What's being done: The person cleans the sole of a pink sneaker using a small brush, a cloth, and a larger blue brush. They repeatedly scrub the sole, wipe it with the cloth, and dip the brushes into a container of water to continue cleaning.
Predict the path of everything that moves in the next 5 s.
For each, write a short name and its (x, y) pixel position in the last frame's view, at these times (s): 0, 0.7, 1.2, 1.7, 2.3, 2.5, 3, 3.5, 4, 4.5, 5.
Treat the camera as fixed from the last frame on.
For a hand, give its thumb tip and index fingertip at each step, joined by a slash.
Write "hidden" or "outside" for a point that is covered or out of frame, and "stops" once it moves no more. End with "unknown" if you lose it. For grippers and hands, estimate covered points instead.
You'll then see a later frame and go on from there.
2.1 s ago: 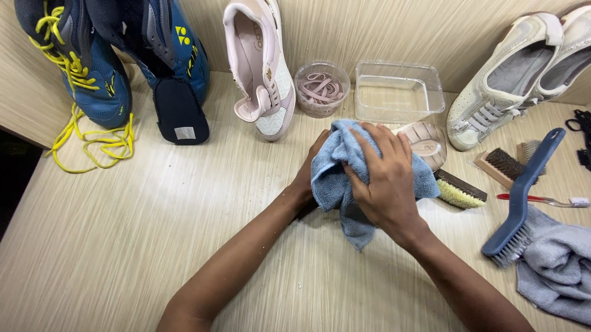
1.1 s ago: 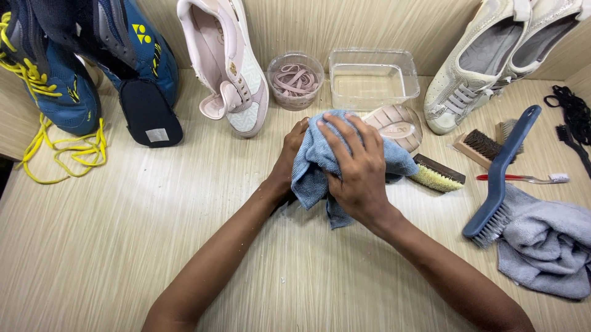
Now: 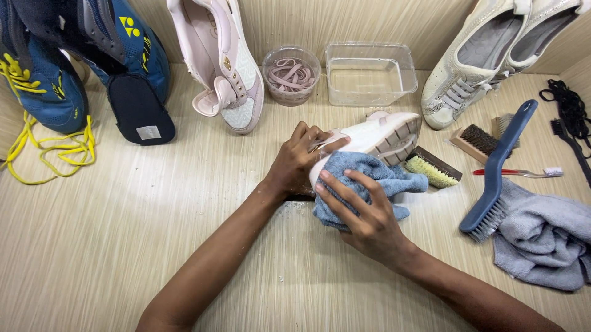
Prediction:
pink and white sneaker: (367, 143) (368, 148) (362, 151) (353, 132) (353, 133) (354, 130) (353, 134) (353, 135) (355, 129) (355, 138) (353, 138)
blue microfiber cloth: (362, 186) (376, 192) (371, 201) (372, 191) (357, 189) (349, 185) (350, 187) (375, 207) (344, 182) (378, 200) (368, 201)
left hand: (342, 174)/(349, 138) (343, 177)/(352, 144) (341, 176)/(342, 134) (330, 161)/(317, 117) (331, 158)/(322, 124) (333, 166)/(323, 127) (337, 173)/(327, 131) (332, 173)/(326, 125) (331, 172)/(327, 129) (337, 164)/(330, 127) (326, 167)/(327, 126)
right hand: (345, 215)/(318, 191) (355, 214)/(335, 186) (360, 227)/(342, 207) (334, 229)/(332, 196) (343, 175)/(345, 159) (318, 167)/(311, 148) (330, 184)/(306, 155) (367, 212)/(343, 194) (321, 166)/(307, 145) (325, 221)/(336, 187) (433, 165)/(443, 144)

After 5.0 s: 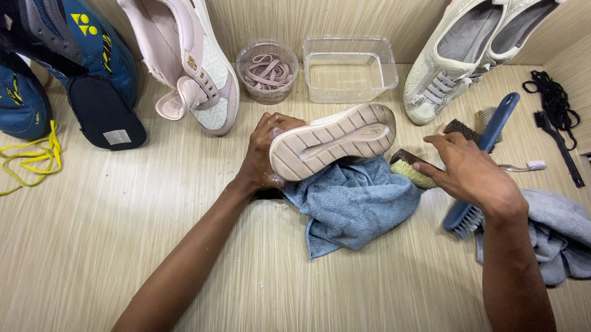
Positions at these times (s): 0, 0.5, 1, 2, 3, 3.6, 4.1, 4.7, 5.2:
pink and white sneaker: (332, 140) (330, 132) (317, 125) (325, 128) (323, 132) (319, 133) (326, 131) (324, 125) (330, 132)
small yellow-bristled brush: (413, 169) (427, 151) (328, 126) (299, 171) (338, 49) (337, 56) (349, 41) (301, 147) (279, 178)
left hand: (306, 170)/(306, 128) (304, 167)/(295, 114) (303, 159)/(288, 106) (319, 168)/(305, 124) (315, 167)/(299, 120) (314, 166)/(299, 120) (312, 164)/(300, 115) (310, 161)/(296, 117) (309, 156)/(297, 127)
right hand: (415, 165)/(426, 143) (426, 162)/(431, 151) (330, 147)/(316, 104) (271, 183)/(294, 162) (321, 50)/(340, 55) (316, 63)/(352, 47) (331, 45)/(368, 35) (275, 159)/(290, 119) (251, 197)/(265, 168)

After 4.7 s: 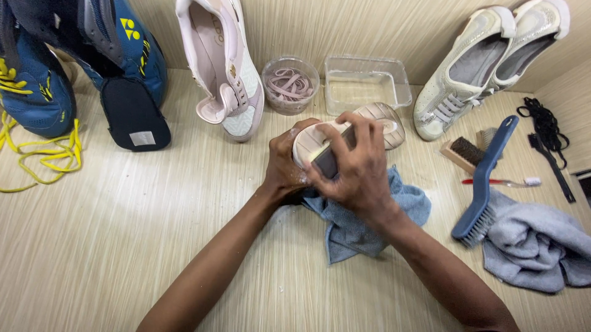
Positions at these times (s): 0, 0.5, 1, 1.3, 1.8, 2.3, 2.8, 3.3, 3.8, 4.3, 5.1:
small yellow-bristled brush: (332, 153) (308, 182) (331, 151) (340, 131) (322, 180) (340, 148) (342, 151) (309, 187) (322, 164) (327, 146) (326, 172)
left hand: (335, 168)/(322, 126) (331, 164)/(321, 136) (325, 153)/(319, 130) (336, 144)/(325, 123) (336, 168)/(322, 133) (330, 153)/(324, 129) (337, 160)/(326, 135) (325, 156)/(318, 138) (323, 153)/(317, 137) (323, 154)/(313, 135) (331, 166)/(322, 136)
right hand: (305, 165)/(320, 127) (279, 200)/(293, 173) (302, 161)/(322, 146) (323, 130)/(338, 125) (308, 191)/(316, 180) (324, 153)/(336, 143) (327, 159)/(337, 147) (294, 201)/(301, 188) (300, 171)/(312, 156) (309, 154)/(319, 142) (313, 184)/(322, 174)

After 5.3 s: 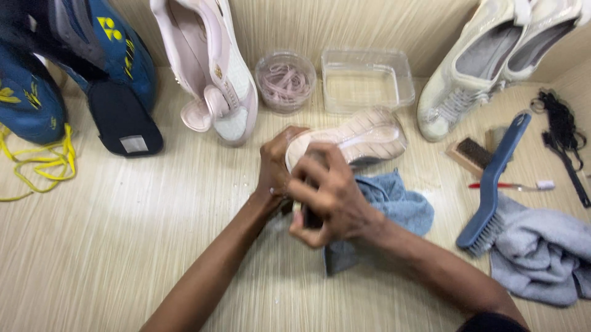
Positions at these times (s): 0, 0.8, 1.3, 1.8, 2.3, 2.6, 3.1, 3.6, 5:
pink and white sneaker: (347, 142) (343, 141) (345, 146) (341, 143) (345, 142) (347, 144) (352, 149) (352, 150) (353, 154)
small yellow-bristled brush: (308, 198) (334, 162) (317, 154) (309, 171) (310, 178) (323, 176) (334, 160) (329, 150) (334, 154)
left hand: (325, 163)/(312, 136) (327, 167)/(310, 136) (327, 173)/(312, 128) (312, 179)/(306, 141) (302, 186)/(303, 150) (323, 170)/(305, 143) (327, 178)/(315, 138) (321, 172)/(310, 140) (325, 178)/(311, 147)
right hand: (295, 215)/(302, 202) (319, 174)/(331, 167) (301, 197)/(299, 123) (300, 188)/(316, 150) (294, 189)/(287, 152) (300, 184)/(297, 158) (302, 169)/(317, 129) (285, 176)/(300, 122) (296, 180)/(311, 141)

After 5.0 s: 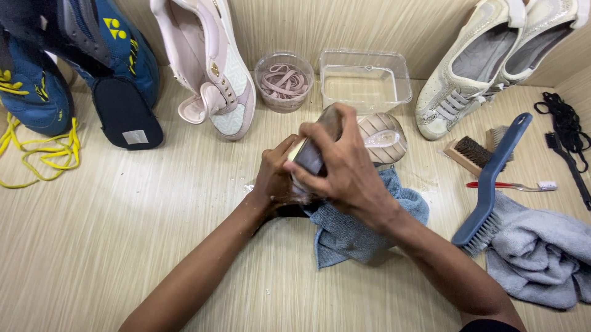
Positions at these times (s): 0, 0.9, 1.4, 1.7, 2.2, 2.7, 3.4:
pink and white sneaker: (347, 148) (343, 148) (342, 142) (337, 141) (340, 131) (341, 142) (348, 142)
blue microfiber cloth: (364, 219) (364, 219) (364, 219) (359, 194) (326, 160) (369, 207) (336, 183)
small yellow-bristled brush: (316, 143) (426, 161) (420, 179) stops
left hand: (319, 171)/(306, 140) (328, 182)/(312, 133) (328, 171)/(306, 127) (325, 168)/(308, 126) (310, 144)/(304, 128) (328, 168)/(314, 131) (311, 153)/(316, 136)
right hand: (284, 170)/(302, 133) (438, 125)/(417, 160) (335, 244)/(338, 193) (376, 159)/(384, 138) (275, 171)/(276, 138) (367, 183)/(368, 161) (332, 208)/(297, 174)

